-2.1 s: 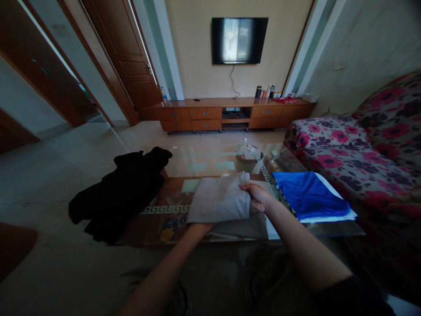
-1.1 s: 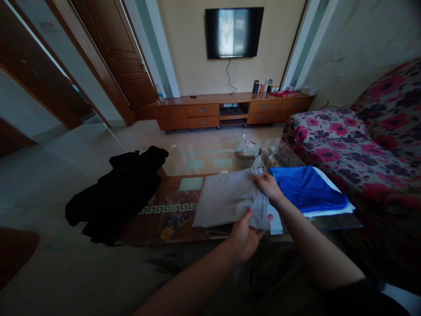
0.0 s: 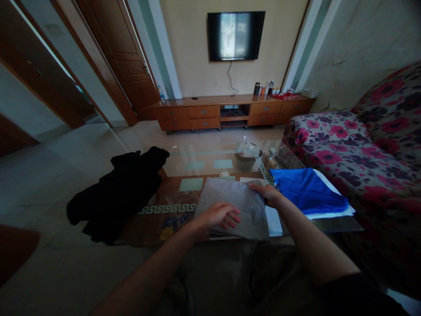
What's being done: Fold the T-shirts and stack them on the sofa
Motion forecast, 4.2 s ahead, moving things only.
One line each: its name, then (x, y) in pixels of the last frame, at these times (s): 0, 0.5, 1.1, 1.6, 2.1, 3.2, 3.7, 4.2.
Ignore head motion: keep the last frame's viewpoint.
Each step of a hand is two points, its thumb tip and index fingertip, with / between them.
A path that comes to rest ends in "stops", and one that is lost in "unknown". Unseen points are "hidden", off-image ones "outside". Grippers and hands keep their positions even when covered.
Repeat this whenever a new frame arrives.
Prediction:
grey T-shirt: (236, 201) (230, 204) (227, 189) (237, 205) (240, 200) (236, 202) (237, 200) (236, 204)
left hand: (235, 207)/(239, 214) (205, 188)/(200, 181) (196, 182)/(195, 180) (194, 193)/(194, 187) (191, 189)/(189, 189) (207, 225)/(207, 225) (226, 242)/(233, 219) (243, 301)/(237, 284)
right hand: (248, 186)/(250, 188) (246, 192)/(246, 185) (256, 184)/(256, 177) (264, 181)/(263, 180) (271, 179)/(269, 177) unknown

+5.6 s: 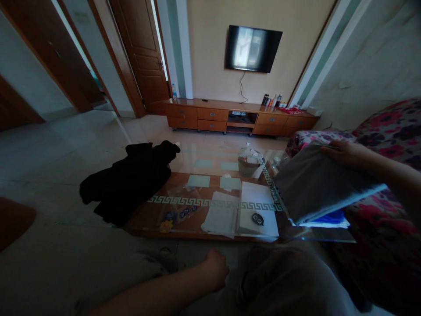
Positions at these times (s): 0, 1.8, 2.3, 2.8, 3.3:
grey T-shirt: (320, 183) (316, 192) (316, 194) (316, 196) (316, 198)
left hand: (226, 288)/(222, 276) (223, 289)/(222, 282) (222, 288)/(220, 282) (225, 291)/(221, 283) (234, 224)/(238, 225)
right hand: (320, 149)/(326, 150) (325, 168)/(332, 171) unknown

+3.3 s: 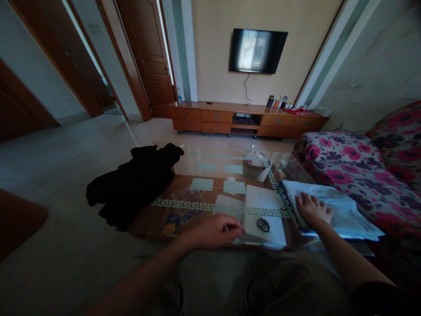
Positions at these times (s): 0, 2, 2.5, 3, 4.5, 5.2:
black T-shirt with patterned chest band: (133, 182) (236, 196) (251, 238) (236, 232) (227, 219) (221, 203)
left hand: (237, 233)/(242, 233) (215, 196)/(214, 188) (236, 234)/(248, 199) (228, 201)/(226, 195) (222, 203)/(222, 206) (239, 228)/(246, 217)

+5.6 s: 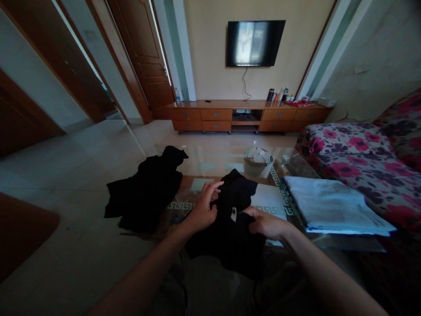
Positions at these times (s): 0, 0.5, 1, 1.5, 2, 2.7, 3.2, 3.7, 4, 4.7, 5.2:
black T-shirt with patterned chest band: (229, 228) (252, 258) outside outside (247, 305) (218, 261) (216, 249) (216, 237) (236, 262) (229, 195) (225, 203)
left hand: (217, 207)/(227, 185) (239, 267)/(254, 237) (238, 315)/(253, 285) (186, 291)/(197, 258) (151, 218)/(159, 215) (99, 179)/(127, 172) (99, 190)/(115, 175) (58, 173)/(78, 147) outside (170, 145)/(170, 141) (189, 158)/(190, 156)
right hand: (253, 234)/(243, 231) (269, 238)/(250, 233) (285, 292)/(244, 307) (362, 298)/(321, 289) (350, 247)/(307, 231) (321, 192)/(307, 191) (331, 194)/(325, 190) (389, 159)/(377, 152) outside (298, 146)/(298, 143) (268, 160)/(271, 158)

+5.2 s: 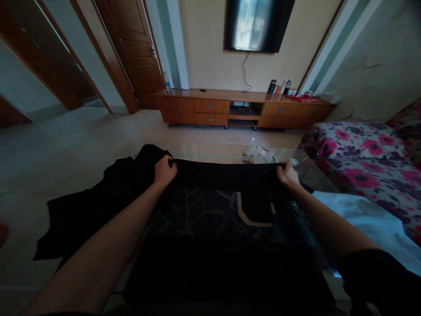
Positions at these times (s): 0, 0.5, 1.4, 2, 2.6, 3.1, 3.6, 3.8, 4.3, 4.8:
black T-shirt with patterned chest band: (222, 226) (221, 229) (220, 224) (223, 238) (220, 232) (218, 230) (217, 233) (218, 236) (222, 237) (221, 235)
left hand: (174, 163)/(175, 161) (194, 176)/(192, 178) (199, 187)/(198, 181) (189, 225)/(187, 211) (158, 196)/(154, 192) (145, 188)/(122, 180) (139, 191)/(136, 177) (139, 193)/(135, 180) (186, 221)/(206, 201) (181, 214)/(186, 197)
right hand: (279, 168)/(281, 164) (256, 179)/(258, 180) (250, 184)/(254, 175) (258, 226)/(260, 208) unknown

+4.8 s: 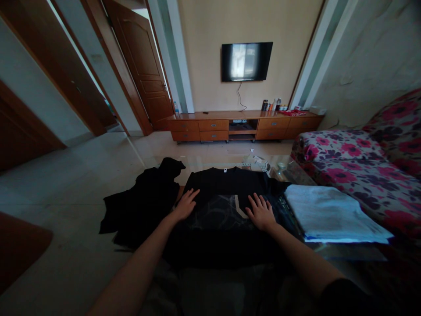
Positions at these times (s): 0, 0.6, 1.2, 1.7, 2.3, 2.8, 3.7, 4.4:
left hand: (193, 203)/(196, 192) (177, 205)/(176, 203) (173, 206)/(178, 200) (177, 205)/(176, 206) (188, 186)/(186, 190) (187, 182)/(186, 181) unknown

